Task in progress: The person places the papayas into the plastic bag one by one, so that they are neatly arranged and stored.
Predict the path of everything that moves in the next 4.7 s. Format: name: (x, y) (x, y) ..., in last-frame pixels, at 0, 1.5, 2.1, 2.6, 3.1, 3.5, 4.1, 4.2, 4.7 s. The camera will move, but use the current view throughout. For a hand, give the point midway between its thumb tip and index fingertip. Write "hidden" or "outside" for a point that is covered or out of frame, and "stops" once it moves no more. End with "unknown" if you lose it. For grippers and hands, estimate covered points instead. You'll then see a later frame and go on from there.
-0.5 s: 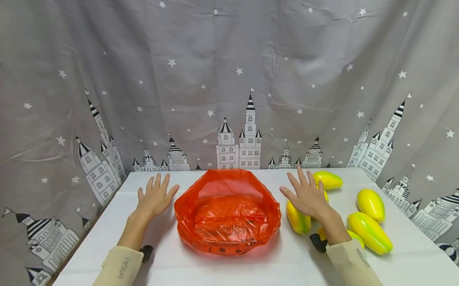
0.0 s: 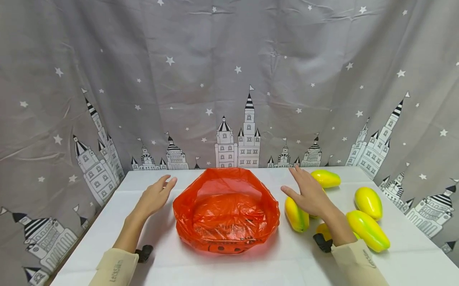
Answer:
left hand: (165, 177) (180, 192) (179, 194) (179, 191) (177, 193) stops
right hand: (277, 177) (275, 187) (277, 193) (280, 198) (278, 203) stops

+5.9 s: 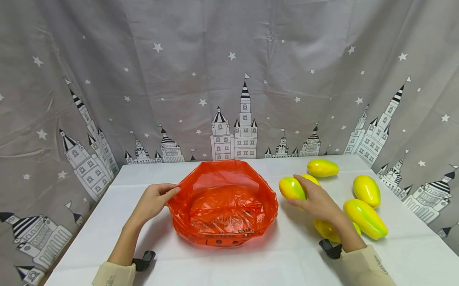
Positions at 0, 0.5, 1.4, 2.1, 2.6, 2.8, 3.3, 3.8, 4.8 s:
yellow-green papaya: (293, 191) (293, 188) (274, 179) (246, 179) (228, 177) (225, 178) (216, 178) (212, 181) (208, 190)
right hand: (281, 187) (281, 185) (261, 176) (233, 177) (218, 177) (215, 178) (205, 179) (202, 180) (198, 188)

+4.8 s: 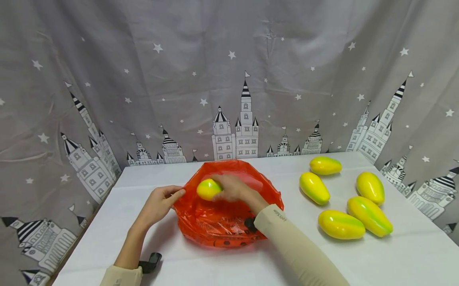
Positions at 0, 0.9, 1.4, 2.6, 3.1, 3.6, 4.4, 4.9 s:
right hand: (200, 188) (200, 191) (202, 188) (208, 185) (204, 186) (208, 187) (227, 183) (245, 176)

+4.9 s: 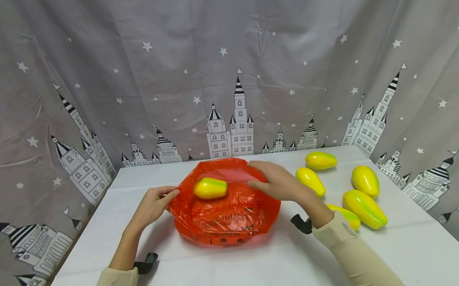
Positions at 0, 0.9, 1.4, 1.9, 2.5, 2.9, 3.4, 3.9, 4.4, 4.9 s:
right hand: (239, 174) (276, 173) (289, 171) (293, 173) (292, 174) (293, 176) stops

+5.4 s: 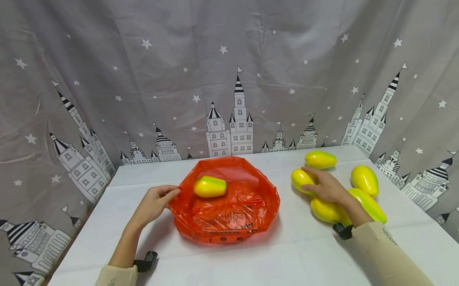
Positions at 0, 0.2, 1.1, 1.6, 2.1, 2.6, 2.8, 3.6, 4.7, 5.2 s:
yellow-green papaya: (304, 182) (304, 181) (298, 177) (295, 176) (280, 177) (271, 184) (267, 187) (246, 198) (223, 197) (217, 195)
right hand: (293, 177) (293, 176) (287, 172) (282, 172) (268, 175) (259, 180) (254, 184) (234, 195) (210, 196) (205, 193)

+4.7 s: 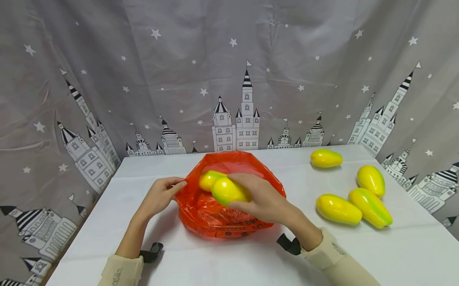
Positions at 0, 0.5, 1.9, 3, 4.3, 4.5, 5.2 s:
yellow-green papaya: (231, 193) (224, 191) (211, 193) stops
right hand: (218, 191) (212, 188) (201, 190) (200, 193) (202, 190) stops

